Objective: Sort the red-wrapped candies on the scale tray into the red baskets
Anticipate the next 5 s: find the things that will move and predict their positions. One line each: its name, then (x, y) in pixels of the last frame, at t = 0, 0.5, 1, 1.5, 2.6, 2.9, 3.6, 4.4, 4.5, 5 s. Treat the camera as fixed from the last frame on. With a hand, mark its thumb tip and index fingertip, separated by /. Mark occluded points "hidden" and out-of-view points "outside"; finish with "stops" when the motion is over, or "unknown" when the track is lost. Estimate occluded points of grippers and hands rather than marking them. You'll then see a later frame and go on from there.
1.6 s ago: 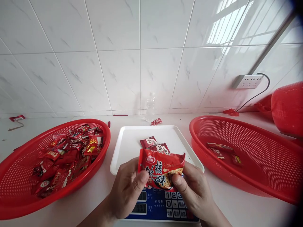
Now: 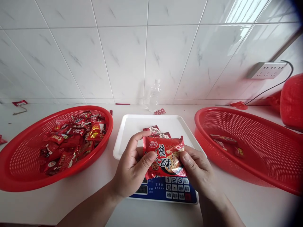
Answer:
large red walnut cracker packet: (164, 156) (146, 158) (154, 151) (174, 144) stops
small red and white candy: hidden hidden hidden hidden hidden hidden (82, 113) (131, 112) (136, 113) (139, 123)
dark red wrapped candy: hidden hidden hidden hidden hidden hidden hidden (130, 132) (137, 132) (162, 146)
left hand: (156, 151)/(152, 134) (143, 140)/(144, 132) (147, 143)/(152, 133) (102, 138)/(107, 141) (80, 129)/(80, 126) (76, 129)/(76, 127) (86, 119)/(83, 121) (131, 118)/(131, 121) (136, 120)/(136, 123) (150, 141)/(161, 138)
right hand: (178, 151)/(161, 153) (168, 146)/(166, 134) (158, 154)/(157, 154) (168, 150)/(165, 146) (163, 154)/(160, 147) (162, 155)/(159, 148) (162, 154)/(159, 147) (162, 152)/(158, 148) (162, 152)/(158, 148) (174, 151)/(166, 156)

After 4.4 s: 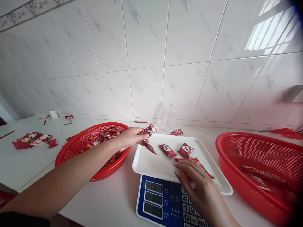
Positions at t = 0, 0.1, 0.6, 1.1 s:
small red and white candy: (150, 131) (154, 131) (156, 140) (159, 152)
dark red wrapped candy: (149, 148) (154, 149) (177, 164) (175, 168)
left hand: (150, 136)/(149, 138) (154, 137)/(154, 140) (166, 157)/(176, 156) (176, 169)/(178, 156)
right hand: (177, 171)/(174, 167) (177, 171)/(173, 167) (187, 169)/(181, 176) (182, 172)/(180, 179)

